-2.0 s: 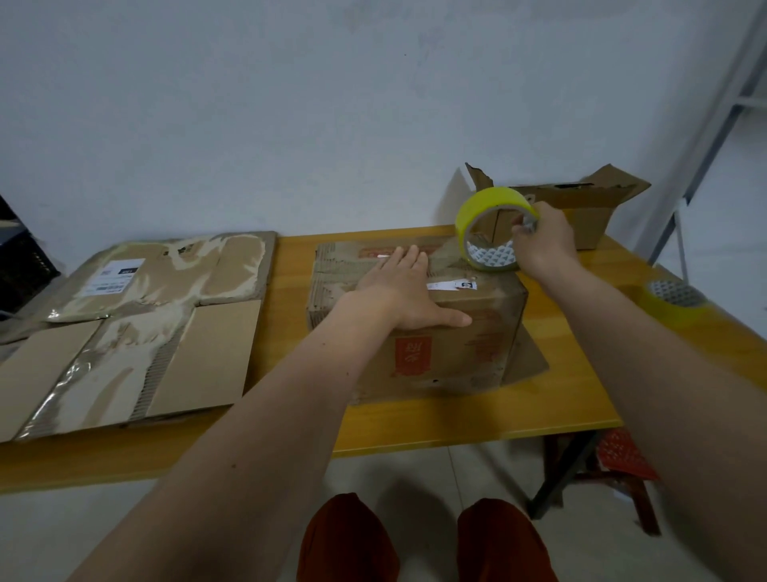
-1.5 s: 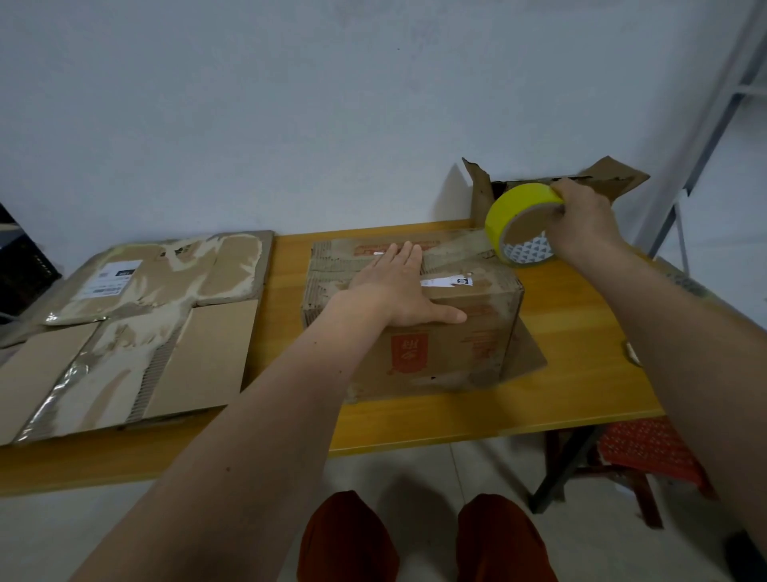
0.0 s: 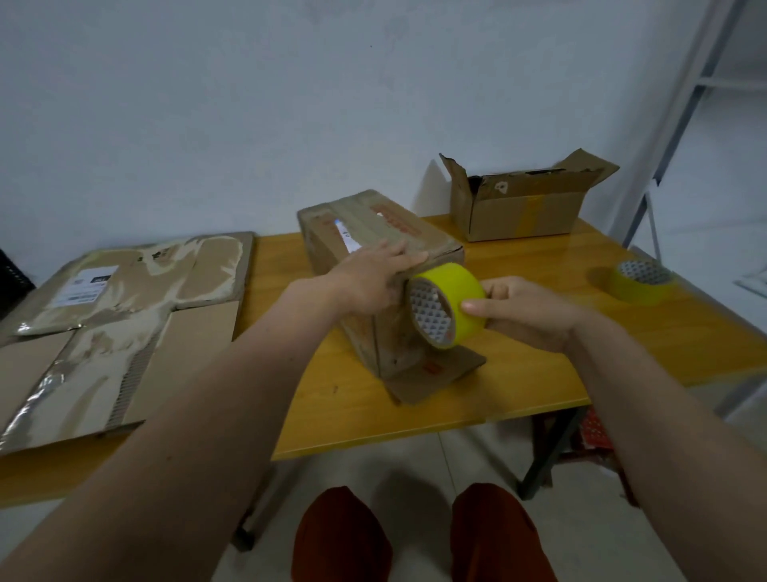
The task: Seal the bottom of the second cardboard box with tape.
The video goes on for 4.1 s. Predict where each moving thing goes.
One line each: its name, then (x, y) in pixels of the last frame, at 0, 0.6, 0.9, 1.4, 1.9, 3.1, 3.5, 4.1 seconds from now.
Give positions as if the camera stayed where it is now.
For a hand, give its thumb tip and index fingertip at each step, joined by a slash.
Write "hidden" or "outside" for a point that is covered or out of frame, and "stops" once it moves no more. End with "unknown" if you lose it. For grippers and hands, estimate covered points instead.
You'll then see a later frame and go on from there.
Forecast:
yellow tape roll: (445, 306) (425, 345) (425, 348) (425, 348) (425, 348) (429, 353) (408, 357) (373, 374)
small white box cutter: (611, 337) (611, 337) (611, 337) (615, 331) (584, 349) (415, 284) (454, 293) hidden
left hand: (396, 288)/(424, 245) (374, 285)/(402, 240) (434, 275)/(414, 233) (518, 386)/(517, 355) (538, 387)/(539, 356) (414, 303)/(414, 304) (404, 305)/(405, 314) (350, 315)/(365, 338)
right hand: (453, 311)/(441, 311) (430, 341)/(425, 348) (498, 322)/(488, 319) (586, 345)/(601, 332) (570, 348)/(590, 339) (413, 290)/(406, 280) (461, 293)/(451, 285) (481, 298)/(495, 281)

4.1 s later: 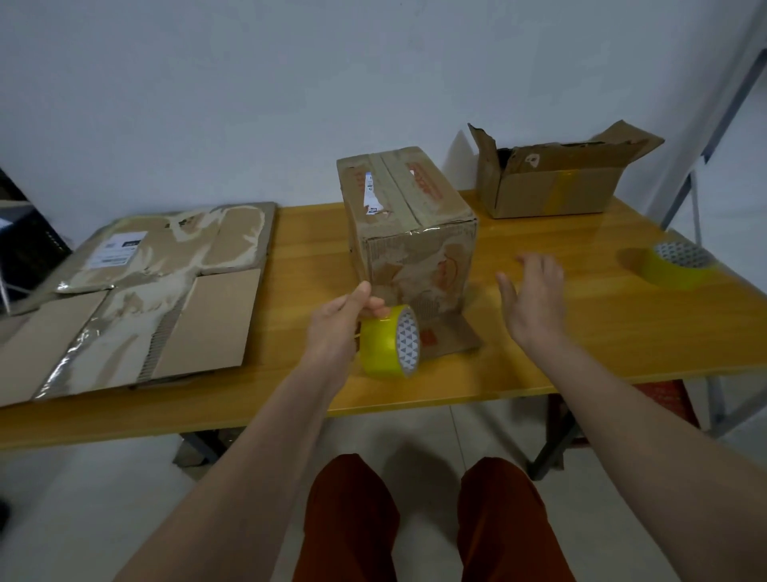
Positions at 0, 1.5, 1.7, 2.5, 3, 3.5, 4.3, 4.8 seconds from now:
closed cardboard box with red print and white label: (407, 242) (400, 243) (401, 245) (395, 264) (395, 265) (399, 265) (406, 266) (407, 267)
yellow tape roll: (389, 342) (315, 244) (314, 245) (300, 235) (303, 232) (311, 238) (311, 223) (311, 231)
left hand: (369, 282)/(383, 306) (371, 203)/(326, 214) (370, 206)/(326, 216) (352, 199)/(314, 204) (346, 211)/(325, 204) (350, 208)/(320, 201) (357, 212)/(354, 198) (356, 209)/(332, 198)
right hand: (503, 272)/(519, 255) (405, 242)/(417, 197) (408, 235)/(427, 197) (361, 277)/(382, 231) (361, 225)/(374, 205) (376, 220)/(400, 255) (374, 188)/(386, 172) (380, 174)/(383, 177)

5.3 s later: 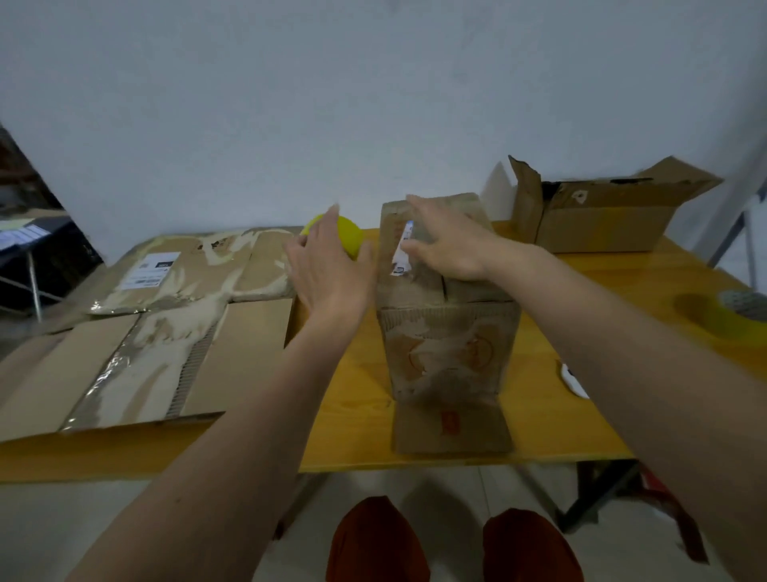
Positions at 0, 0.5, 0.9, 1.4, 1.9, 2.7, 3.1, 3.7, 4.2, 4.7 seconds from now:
closed cardboard box with red print and white label: (446, 307) (456, 332) stops
yellow tape roll: (336, 239) (365, 212) (509, 195) (518, 242) (507, 266) (504, 270) (537, 272) (520, 278) stops
left hand: (365, 234)/(328, 198) (337, 183)/(328, 133) (415, 255)/(421, 202) (423, 260)/(404, 276) (395, 266)/(423, 276) (368, 287)/(376, 298) (374, 282)/(389, 290) (385, 278)/(383, 290) (348, 309)/(343, 296) (451, 349)/(427, 275)
right hand: (399, 240)/(407, 191) (343, 261)/(404, 159) (459, 207)/(451, 201) (477, 250)/(483, 234) (475, 272)/(476, 250) (504, 268)/(494, 256) (549, 255)/(540, 258) (543, 266)/(530, 263) (540, 259)/(531, 264) (542, 268)/(530, 264)

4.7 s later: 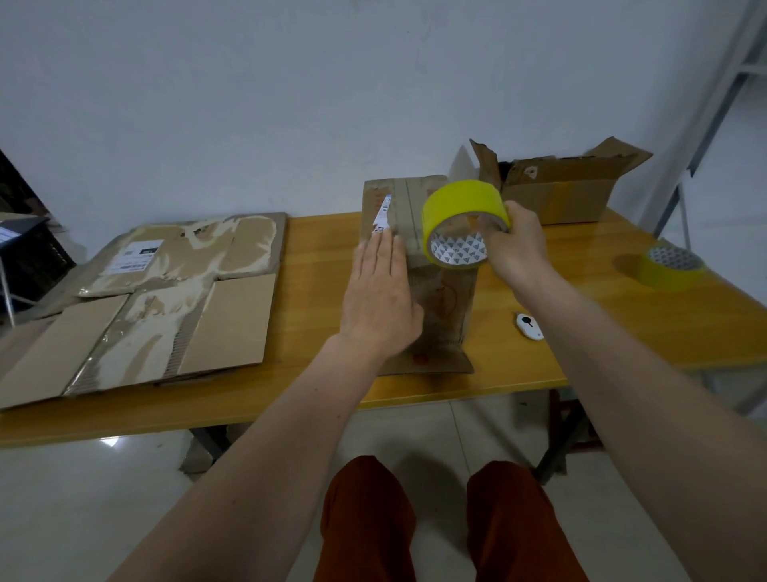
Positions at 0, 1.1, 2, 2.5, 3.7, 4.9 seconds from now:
yellow tape roll: (465, 224) (512, 284) (508, 292) stops
left hand: (417, 294)/(393, 231) (442, 276)/(426, 234) (419, 257)/(412, 240) (394, 282)/(347, 244) (338, 264)/(334, 231) (477, 249)/(484, 221)
right hand: (486, 219)/(477, 217) (522, 288)/(526, 270) (452, 270)/(433, 229) (415, 266)/(404, 226) (357, 243)/(382, 232) (546, 280)/(534, 267)

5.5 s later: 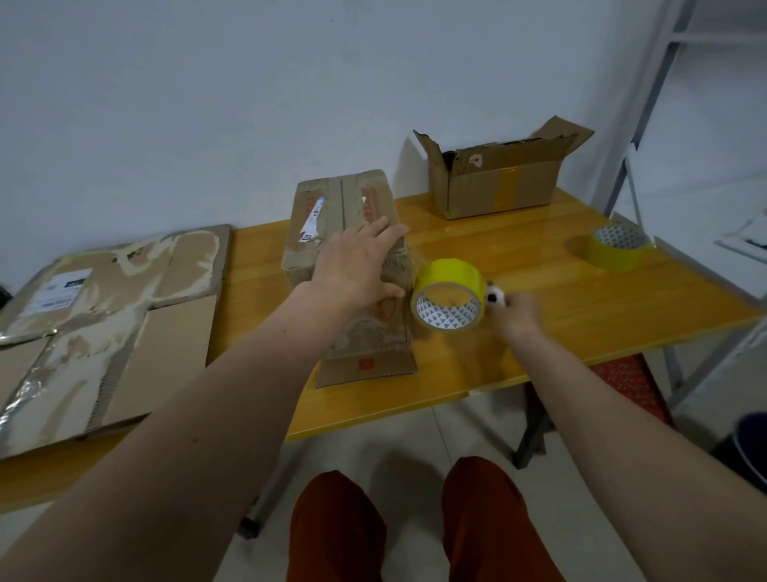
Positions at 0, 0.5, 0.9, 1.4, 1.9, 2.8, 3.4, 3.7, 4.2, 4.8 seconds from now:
closed cardboard box with red print and white label: (349, 271) (344, 284) (330, 308) (335, 303) (328, 311) stops
yellow tape roll: (448, 295) (457, 297) (463, 270) (447, 284) (465, 238) (448, 200) (306, 202) (288, 207) stops
small white box cutter: (495, 296) (489, 232) (468, 193) (468, 167) (427, 263) (450, 290) (442, 323) stops
left hand: (408, 290)/(407, 220) (416, 278)/(410, 239) (415, 276)/(389, 258) (463, 268)/(445, 264) (460, 238)/(440, 240) (445, 218)/(418, 214) (322, 233)/(290, 241) (309, 236)/(282, 246) stops
right hand: (486, 302)/(485, 312) (476, 225)/(473, 239) (454, 190)/(456, 204) (464, 170)/(462, 189) (422, 273)/(434, 264) (442, 290)/(451, 287) (464, 275)/(467, 262) (382, 321)/(411, 287) (400, 297)/(414, 270) (390, 258)/(398, 272)

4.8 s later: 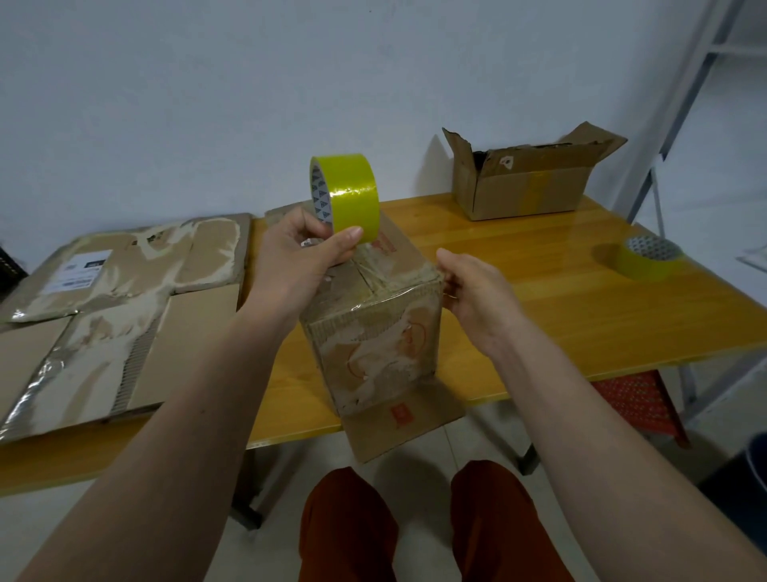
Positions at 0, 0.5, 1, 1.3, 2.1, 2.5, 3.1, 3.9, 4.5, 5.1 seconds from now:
closed cardboard box with red print and white label: (366, 307) (366, 307) (363, 307) (365, 313) (371, 306) (374, 304) (377, 291) (348, 304) (333, 294) (345, 286)
yellow tape roll: (345, 198) (349, 199) (336, 194) (335, 188) (327, 194) (334, 196) (254, 171) (178, 238) (150, 247) (149, 359)
left hand: (362, 233)/(332, 240) (366, 232)/(335, 241) (353, 226)/(322, 236) (353, 220)/(323, 235) (345, 226)/(314, 241) (350, 226)/(319, 238) (280, 193)/(275, 197) (203, 253)/(197, 270) (183, 271)/(181, 276) (177, 353)/(182, 369)
right hand: (433, 255)/(442, 271) (441, 293)/(436, 297) (436, 248)/(425, 225) (364, 292)/(387, 269) (307, 316)/(305, 293) (317, 335)/(315, 293) (454, 303)/(425, 268) (434, 247)/(425, 232) (208, 343)/(244, 306) (329, 298)/(330, 277)

